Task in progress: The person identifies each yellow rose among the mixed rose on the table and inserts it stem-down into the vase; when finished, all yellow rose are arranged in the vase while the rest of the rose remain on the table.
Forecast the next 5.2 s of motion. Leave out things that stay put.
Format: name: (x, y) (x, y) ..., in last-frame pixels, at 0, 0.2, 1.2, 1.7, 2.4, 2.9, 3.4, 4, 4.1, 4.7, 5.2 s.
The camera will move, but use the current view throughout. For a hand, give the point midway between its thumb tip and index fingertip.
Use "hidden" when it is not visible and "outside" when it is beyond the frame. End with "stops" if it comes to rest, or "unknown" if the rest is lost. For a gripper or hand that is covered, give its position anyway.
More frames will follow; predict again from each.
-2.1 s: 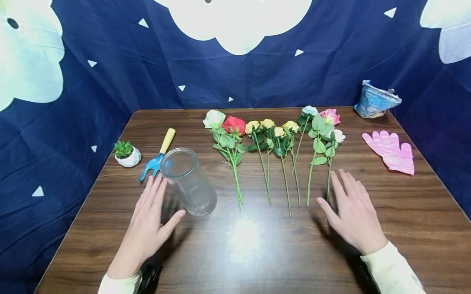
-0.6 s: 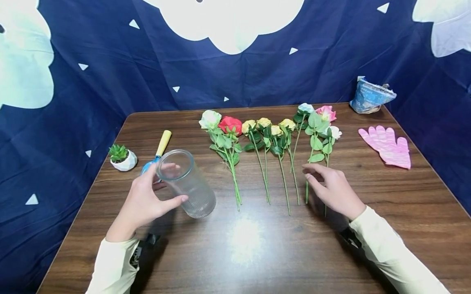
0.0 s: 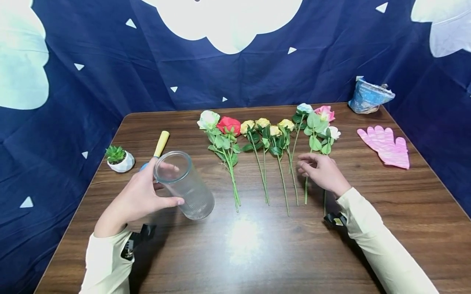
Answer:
yellow rose: (288, 149) (288, 149) (288, 149) (288, 149) (288, 149) (288, 149) (289, 149) (295, 144) (295, 144) (301, 134) (302, 119)
right hand: (294, 161) (292, 161) (287, 165) (286, 168) (286, 167) (284, 168) (286, 166) (291, 160) (291, 160) (294, 151) (293, 141)

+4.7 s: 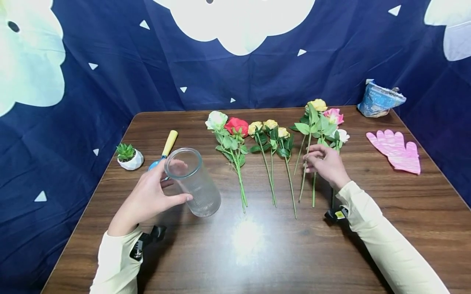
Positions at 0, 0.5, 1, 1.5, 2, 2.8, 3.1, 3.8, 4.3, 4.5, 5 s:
yellow rose: (310, 136) (312, 121) (323, 114) (331, 109) (331, 100) (315, 91) (299, 87) (287, 81) (280, 81) (279, 83) (274, 86)
right hand: (302, 153) (302, 143) (305, 135) (307, 127) (300, 121) (283, 114) (273, 109) (258, 101) (251, 102) (249, 104) (241, 108)

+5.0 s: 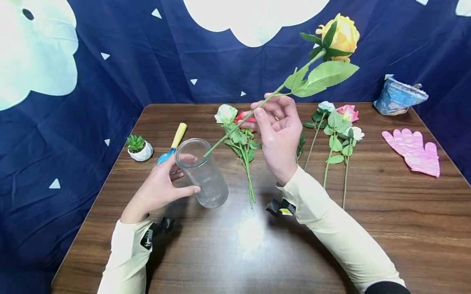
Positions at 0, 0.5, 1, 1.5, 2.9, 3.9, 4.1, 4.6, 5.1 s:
yellow rose: (289, 81) (279, 80) (254, 77) (221, 76) (169, 98) (174, 142) (180, 142) stops
right hand: (254, 104) (243, 105) (223, 108) (203, 113) (176, 131) (179, 129) (198, 124) (302, 106) (307, 127)

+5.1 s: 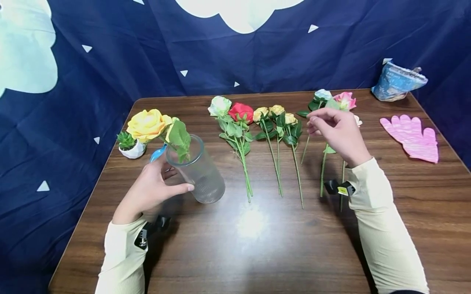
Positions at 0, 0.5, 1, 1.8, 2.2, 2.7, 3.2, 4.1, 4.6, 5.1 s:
yellow rose: (293, 147) (293, 147) (293, 147) (293, 147) (293, 148) (294, 147) (300, 143) (306, 124) (311, 114) (317, 104)
right hand: (304, 118) (294, 141) (293, 149) (290, 156) (289, 159) (290, 157) (298, 150) (302, 137) (305, 130) (304, 123)

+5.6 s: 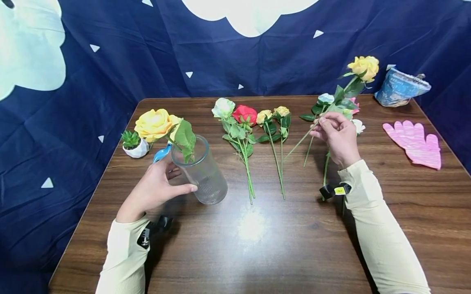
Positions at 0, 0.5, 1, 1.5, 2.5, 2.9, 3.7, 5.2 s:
yellow rose: (335, 102) (349, 102) (358, 100) (365, 96) (366, 94) (337, 66) (293, 58) (214, 88)
right hand: (316, 118) (322, 113) (329, 109) (334, 104) (321, 106) (286, 93) (242, 95) (199, 119)

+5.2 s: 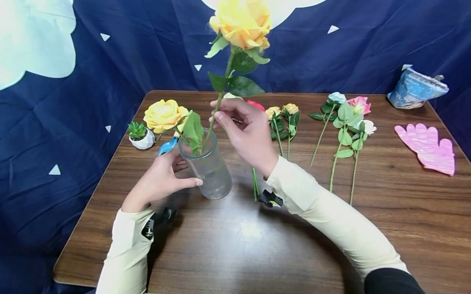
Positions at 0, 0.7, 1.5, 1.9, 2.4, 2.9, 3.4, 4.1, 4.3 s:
yellow rose: (224, 82) (214, 108) (205, 137) stops
right hand: (208, 113) (206, 126) (288, 123) (284, 133) (280, 138) (277, 142) (275, 145) (277, 144) (279, 140)

